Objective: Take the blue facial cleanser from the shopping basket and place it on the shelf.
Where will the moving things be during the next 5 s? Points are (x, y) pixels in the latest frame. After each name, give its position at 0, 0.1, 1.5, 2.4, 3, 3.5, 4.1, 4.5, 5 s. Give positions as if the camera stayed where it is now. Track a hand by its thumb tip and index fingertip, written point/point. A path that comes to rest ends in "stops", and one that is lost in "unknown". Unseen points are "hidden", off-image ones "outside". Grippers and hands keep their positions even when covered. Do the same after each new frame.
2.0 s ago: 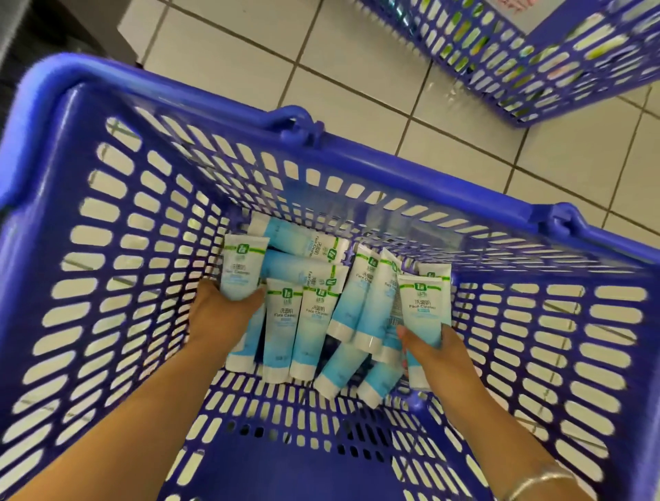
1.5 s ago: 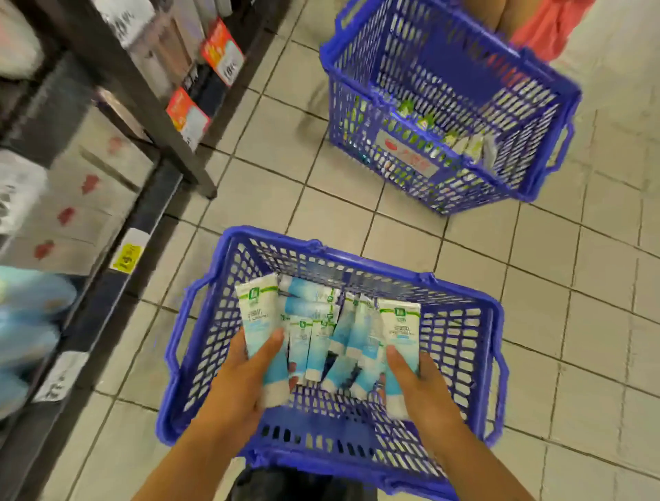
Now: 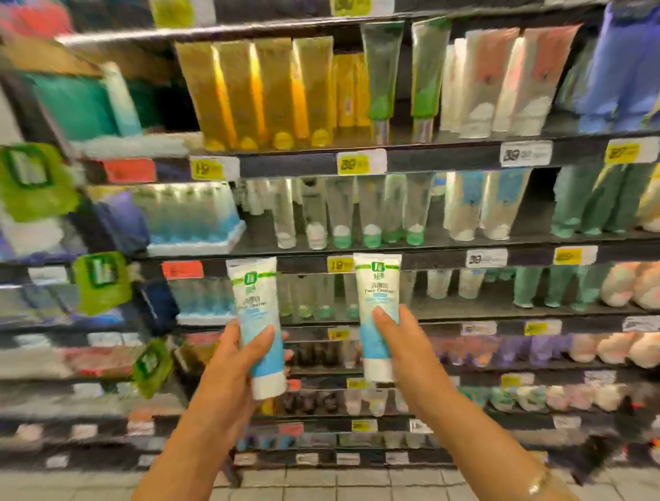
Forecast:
blue and white facial cleanser tube: (259, 326) (187, 325) (64, 103) (55, 94) (55, 94) (67, 96) (105, 97) (143, 88) (153, 93)
blue and white facial cleanser tube: (378, 316) (321, 302) (161, 94) (155, 99) (153, 99) (154, 96) (140, 95) (131, 95) (131, 95)
left hand: (272, 335)/(272, 311) (205, 334)/(212, 309) (84, 107)/(92, 99) (80, 97)/(85, 86) (78, 96)/(84, 85) (94, 99)/(92, 89) (131, 102)/(119, 92) (123, 120)/(126, 117) (129, 127)/(130, 126)
right hand: (371, 309)/(368, 308) (311, 295)/(306, 294) (146, 96)/(161, 87) (139, 100)/(154, 90) (138, 101)/(150, 90) (137, 116)/(152, 103) (116, 93)/(118, 94) (145, 72)/(161, 72) (155, 82)/(168, 81)

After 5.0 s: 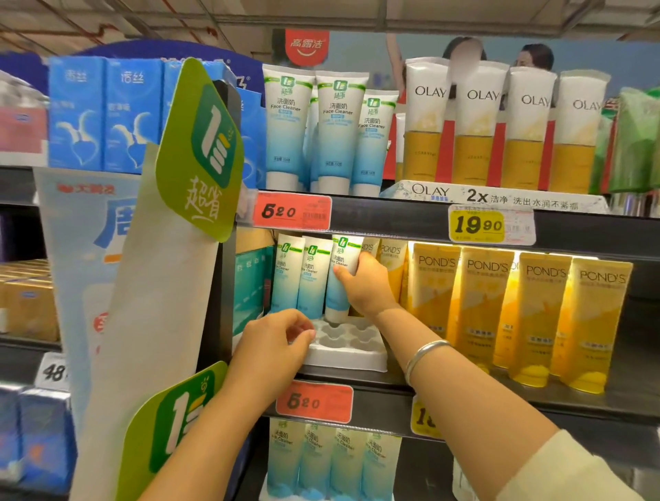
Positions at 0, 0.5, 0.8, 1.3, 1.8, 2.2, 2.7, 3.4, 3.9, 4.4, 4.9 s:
left hand: (316, 326)/(320, 326) (311, 308)/(315, 306) (367, 374)/(375, 384) outside unknown
right hand: (335, 262)/(344, 259) (335, 271)/(349, 271) (425, 349)/(416, 357) unknown

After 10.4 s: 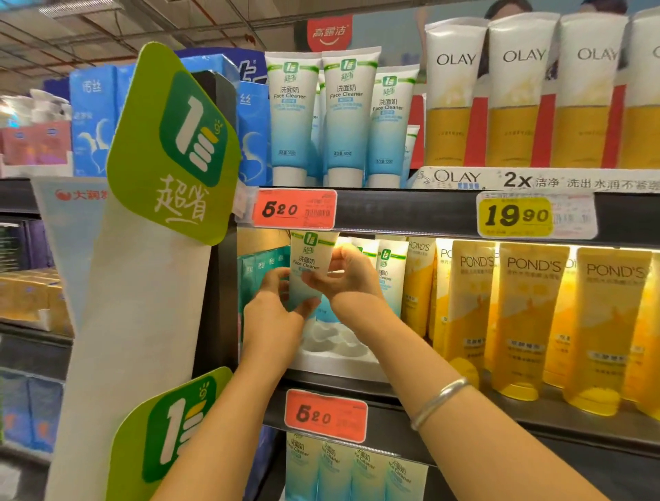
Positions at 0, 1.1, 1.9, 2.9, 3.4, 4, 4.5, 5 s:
left hand: (315, 295)/(297, 271) (311, 308)/(314, 297) outside unknown
right hand: (300, 270)/(316, 259) (343, 282)/(338, 290) outside unknown

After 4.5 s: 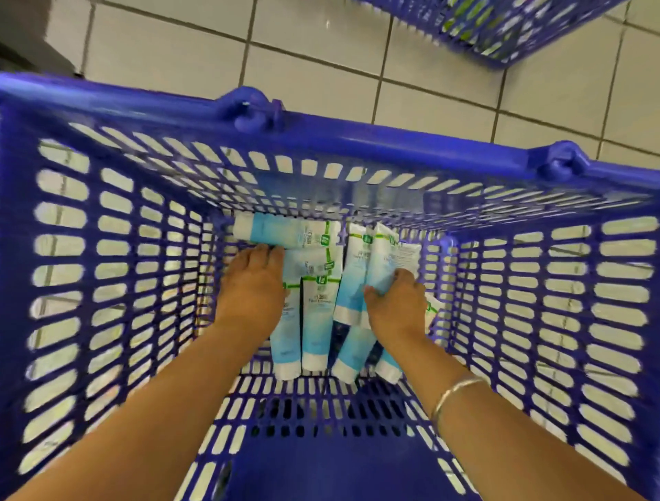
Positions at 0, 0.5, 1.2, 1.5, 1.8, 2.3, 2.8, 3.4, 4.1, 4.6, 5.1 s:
blue and white facial cleanser tube: (299, 263) (277, 284) hidden hidden hidden hidden hidden hidden hidden hidden hidden
blue and white facial cleanser tube: (381, 271) (357, 295) hidden hidden hidden hidden hidden hidden hidden hidden hidden
left hand: (287, 282)/(274, 239) (275, 318)/(255, 287) unknown
right hand: (366, 284)/(392, 274) (343, 325)/(361, 305) unknown

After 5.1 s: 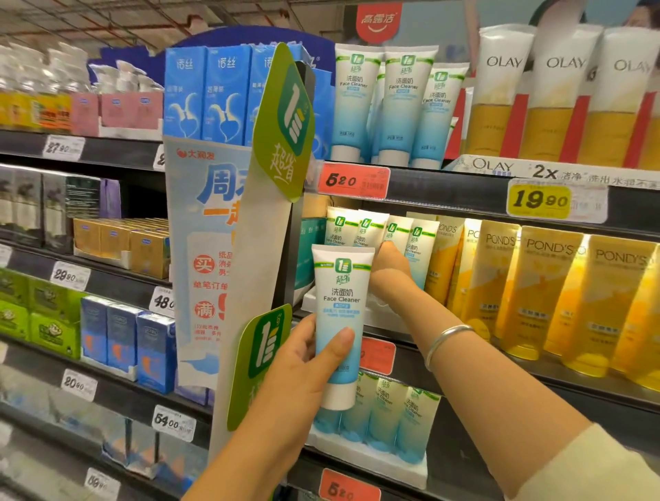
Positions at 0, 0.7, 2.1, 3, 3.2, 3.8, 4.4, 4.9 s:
blue and white facial cleanser tube: (340, 326) (403, 255) (390, 265) hidden hidden hidden hidden hidden
left hand: (354, 339)/(355, 309) (412, 250)/(399, 248) (394, 306)/(405, 317) outside unknown
right hand: (362, 260)/(373, 259) (402, 237)/(398, 240) (433, 303)/(425, 307) unknown

